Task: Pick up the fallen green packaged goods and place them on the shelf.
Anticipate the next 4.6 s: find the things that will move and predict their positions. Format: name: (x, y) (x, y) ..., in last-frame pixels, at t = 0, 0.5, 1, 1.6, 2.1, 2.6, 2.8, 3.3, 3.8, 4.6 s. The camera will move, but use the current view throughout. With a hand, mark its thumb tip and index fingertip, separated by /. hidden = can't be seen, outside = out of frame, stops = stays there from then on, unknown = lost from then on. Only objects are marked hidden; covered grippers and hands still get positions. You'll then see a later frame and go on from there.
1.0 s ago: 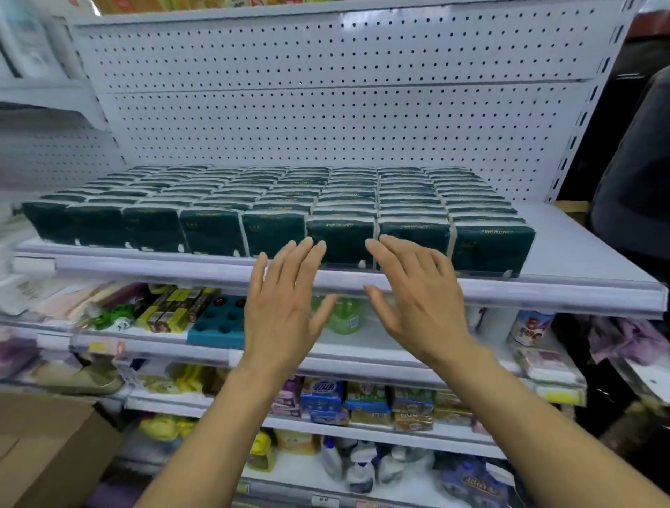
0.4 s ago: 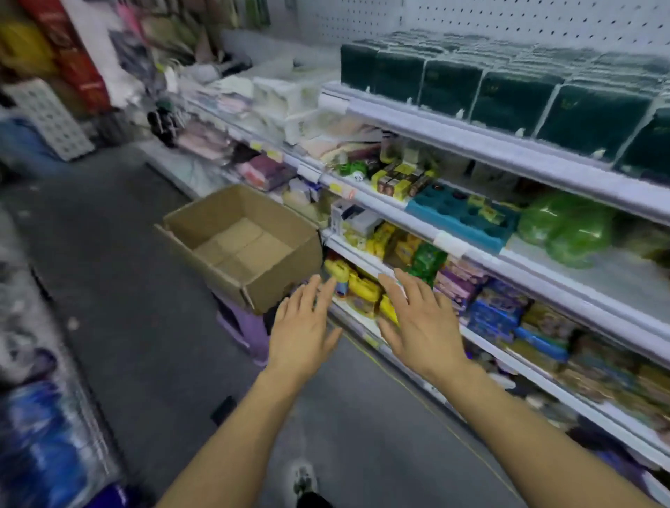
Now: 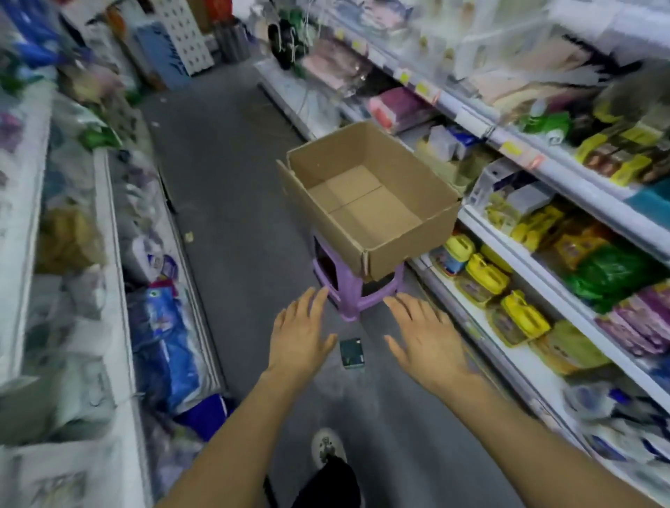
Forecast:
dark green tissue pack: (309, 353) (309, 353) (309, 353) (313, 360) (307, 347) (325, 297) (361, 265) (537, 137) (645, 14) outside
dark green tissue pack: (352, 353) (352, 353) (352, 353) (349, 355) (339, 341) (371, 302) (412, 275) (627, 155) outside outside
left hand: (337, 329)/(321, 283) (300, 323)/(290, 301) (304, 355)/(296, 344) (311, 364)/(301, 353) (311, 347)/(302, 348) (325, 294)/(319, 292) (363, 262)/(357, 252) (544, 132)/(538, 107) (649, 5)/outside outside
right hand: (388, 350)/(393, 308) (353, 341)/(350, 317) (348, 347)/(343, 334) (348, 359)/(345, 341) (333, 338)/(343, 332) (369, 293)/(379, 295) (412, 263)/(423, 264) (628, 151)/outside outside outside

